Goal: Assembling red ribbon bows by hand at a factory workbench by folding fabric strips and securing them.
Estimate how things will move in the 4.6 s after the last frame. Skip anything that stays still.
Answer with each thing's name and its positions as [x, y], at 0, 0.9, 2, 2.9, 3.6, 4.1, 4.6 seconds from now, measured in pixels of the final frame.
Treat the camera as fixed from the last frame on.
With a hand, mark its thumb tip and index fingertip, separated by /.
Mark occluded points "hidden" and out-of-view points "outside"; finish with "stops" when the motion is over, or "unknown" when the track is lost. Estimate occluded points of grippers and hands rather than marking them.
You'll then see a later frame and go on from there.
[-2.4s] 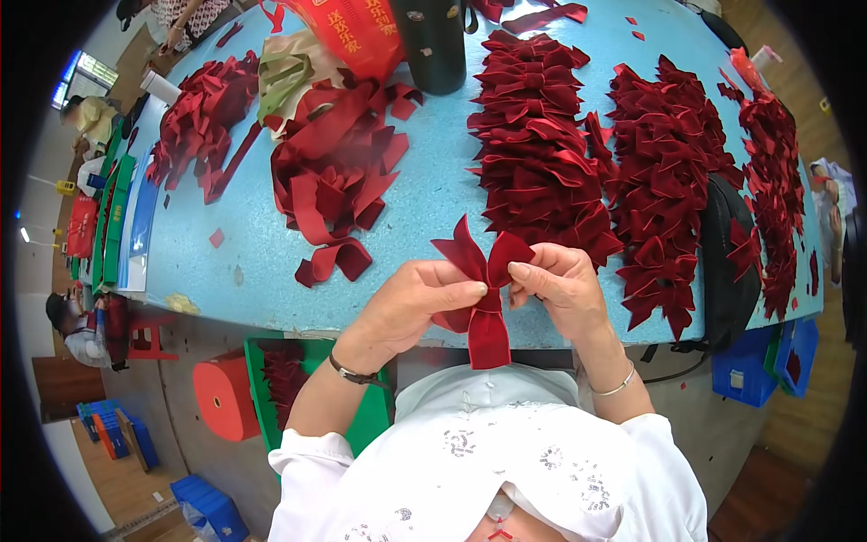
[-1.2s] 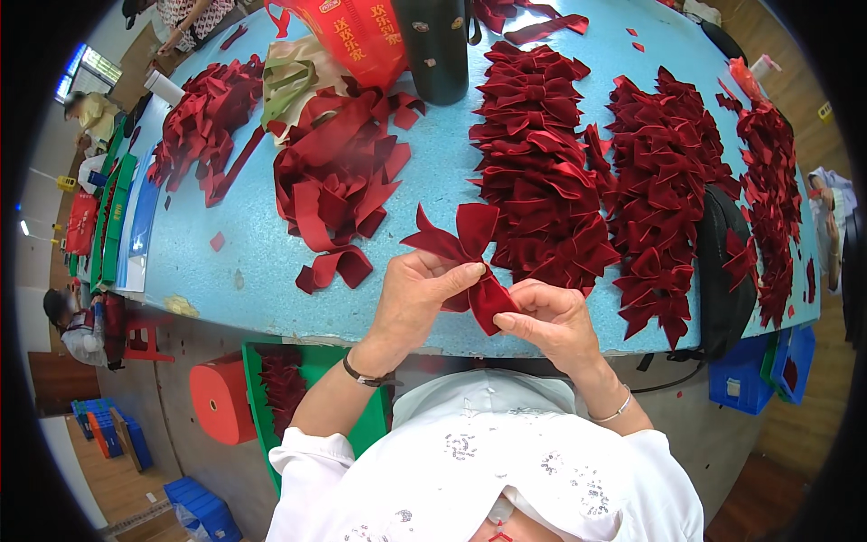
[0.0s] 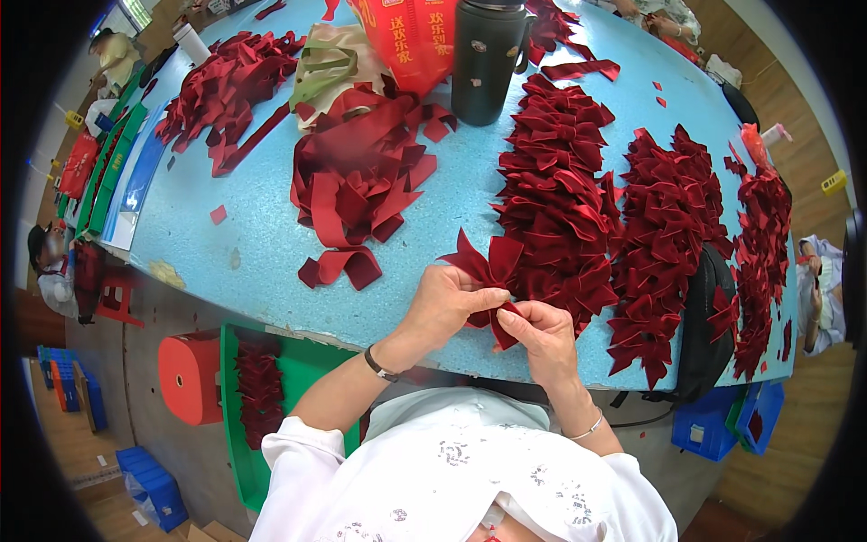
left hand: [502, 295]/[490, 305] [502, 291]/[497, 298] [502, 292]/[494, 302] [501, 284]/[493, 290] [500, 282]/[494, 283] stops
right hand: [506, 313]/[498, 318] [499, 311]/[494, 321] [499, 319]/[496, 333] [493, 330]/[489, 327] [491, 333]/[492, 328] [492, 330]/[497, 338] [492, 320]/[488, 326]

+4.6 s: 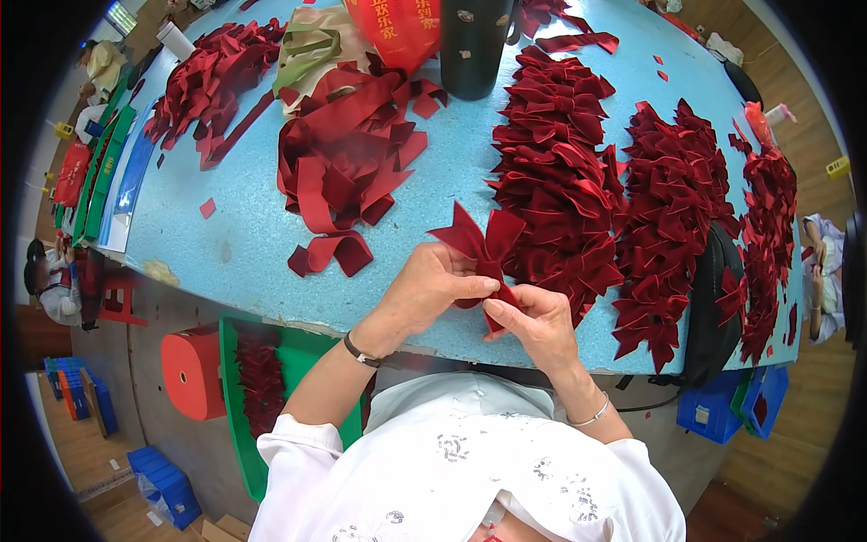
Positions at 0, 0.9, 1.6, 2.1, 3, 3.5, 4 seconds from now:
red velvet ribbon bow: [486, 266] [482, 270] [497, 310] [487, 305] [493, 321] [485, 315] [482, 307]
left hand: [497, 278]/[495, 266] [498, 280]/[493, 271] [505, 316]/[498, 322] [492, 308]/[487, 314] [499, 314]/[503, 310] [482, 318]/[477, 321] [478, 303]/[465, 314]
right hand: [491, 303]/[487, 309] [492, 311]/[494, 321] [522, 275]/[516, 275] [539, 258]/[528, 264] [502, 295]/[507, 289] [537, 244]/[533, 241] [514, 277]/[510, 267]

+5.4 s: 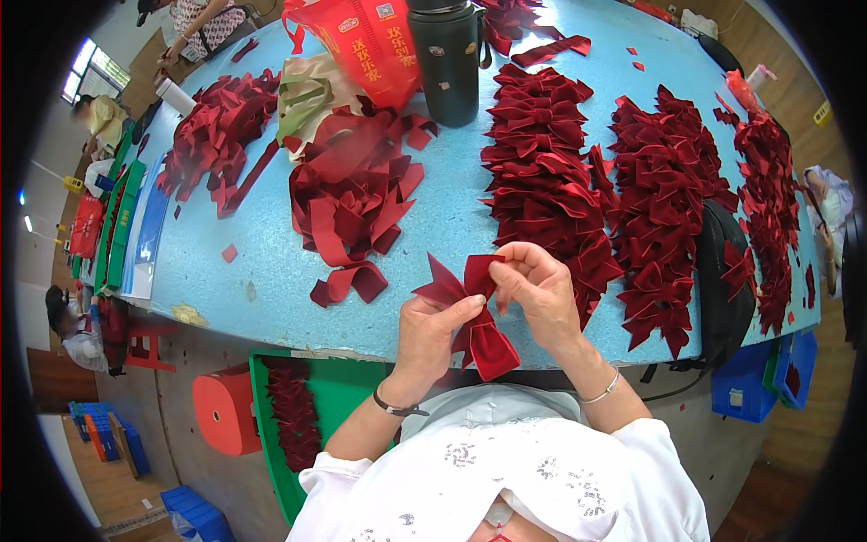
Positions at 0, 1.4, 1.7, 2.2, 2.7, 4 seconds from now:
red velvet ribbon bow: [474, 306] [480, 310] [476, 303] [474, 304] [455, 276] [479, 309]
left hand: [475, 296]/[479, 298] [484, 310]/[487, 291] [477, 302]/[477, 286] [479, 301]/[475, 280] [460, 270]/[456, 267] [489, 320]/[497, 301]
right hand: [497, 262]/[496, 263] [483, 267]/[482, 264] [490, 251]/[483, 246] [487, 262]/[486, 250] [489, 298]/[492, 297] [506, 302]/[500, 293]

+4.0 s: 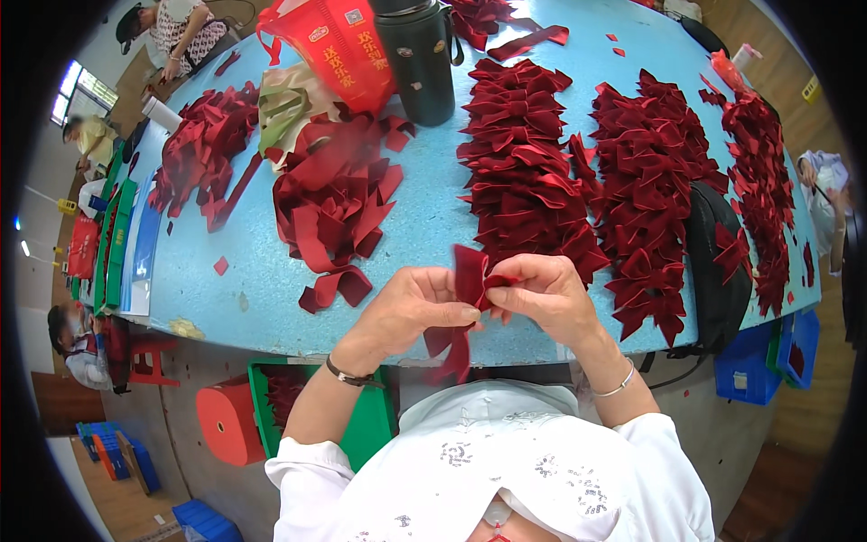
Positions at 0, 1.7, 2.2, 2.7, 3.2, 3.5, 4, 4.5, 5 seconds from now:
red velvet ribbon bow: [465, 306] [465, 298] [465, 301] [464, 305] [466, 311] [461, 286] [460, 288] [460, 286] [461, 296]
left hand: [474, 317]/[483, 297] [475, 293]/[472, 279] [477, 298]/[475, 279] [467, 298]/[469, 284] [475, 309]/[479, 284] [449, 296]/[440, 279] [443, 302]/[441, 290] [447, 304]/[446, 286] [442, 311]/[442, 305]
right hand: [491, 299]/[485, 290] [486, 269]/[478, 261] [485, 262]/[479, 257] [481, 254]/[482, 241] [465, 278]/[465, 265] [492, 288]/[487, 270] [486, 325]/[488, 289] [493, 310]/[486, 304] [517, 311]/[514, 298]

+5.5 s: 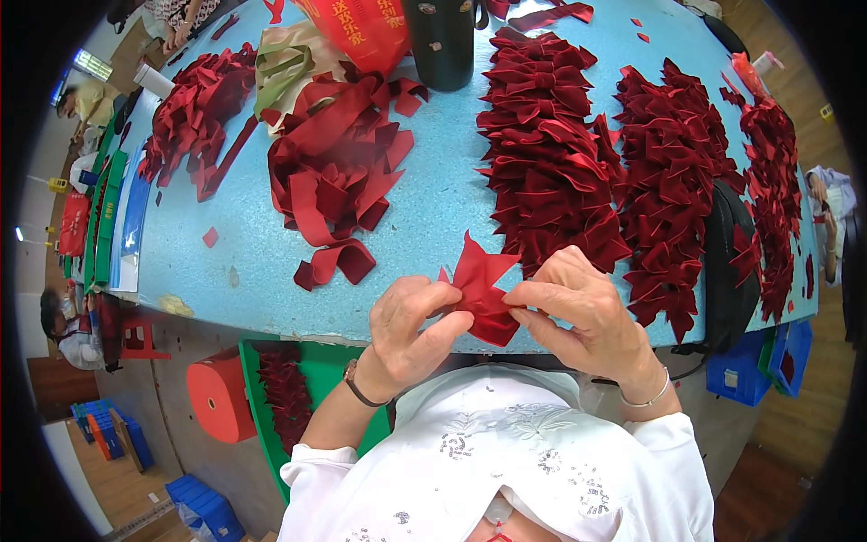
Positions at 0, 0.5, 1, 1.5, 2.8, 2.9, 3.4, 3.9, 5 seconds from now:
red velvet ribbon bow: [478, 291] [472, 297] [480, 299] [491, 306] [480, 319] [473, 308] [475, 301] [481, 297] [474, 320]
left hand: [449, 309]/[463, 311] [451, 322]/[460, 318] [454, 319]/[461, 318] [461, 329]/[469, 326] [480, 318]/[488, 302] [476, 305]/[484, 291] [472, 289]/[477, 273] [474, 288]/[475, 268] [486, 315]/[494, 302]
right hand: [525, 311]/[517, 300] [524, 318]/[521, 318] [537, 311]/[541, 305] [508, 309]/[517, 311] [541, 229]/[531, 238] [547, 228]/[539, 239] [504, 285]/[508, 283] [496, 293]/[502, 291] [499, 294]/[499, 288]

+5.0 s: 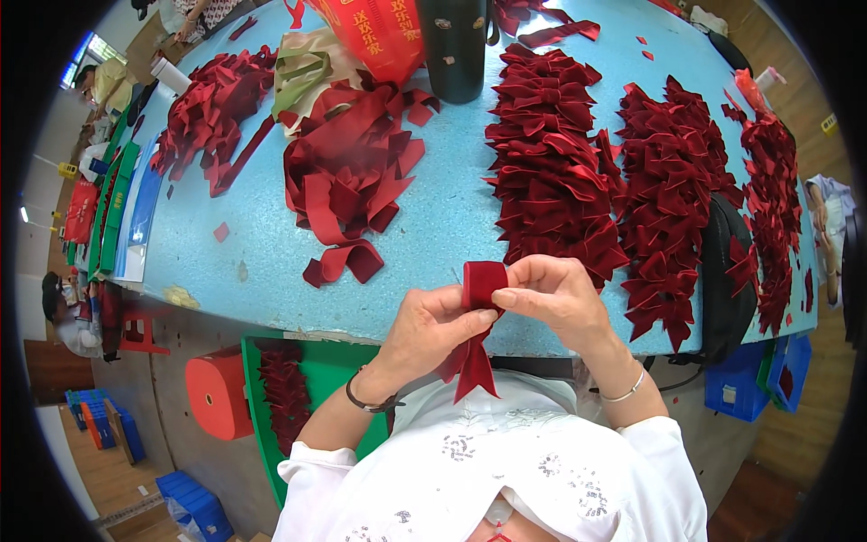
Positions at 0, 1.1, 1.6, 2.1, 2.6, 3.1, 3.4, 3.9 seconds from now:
red velvet ribbon bow: [477, 320] [484, 342] [481, 334] [480, 342] stops
left hand: [489, 315]/[497, 304] [496, 329]/[498, 325] [488, 330]/[490, 327] [490, 333]/[491, 328] [486, 338]/[488, 331] [489, 342]/[484, 338] [490, 341]/[488, 335] [491, 333]/[495, 325]
right hand: [502, 295]/[502, 290] [497, 312]/[497, 296] [501, 286]/[512, 280] [515, 306]/[506, 291] [518, 309]/[517, 297] [510, 315]/[519, 304] [507, 311]/[518, 301] [504, 297]/[504, 270]

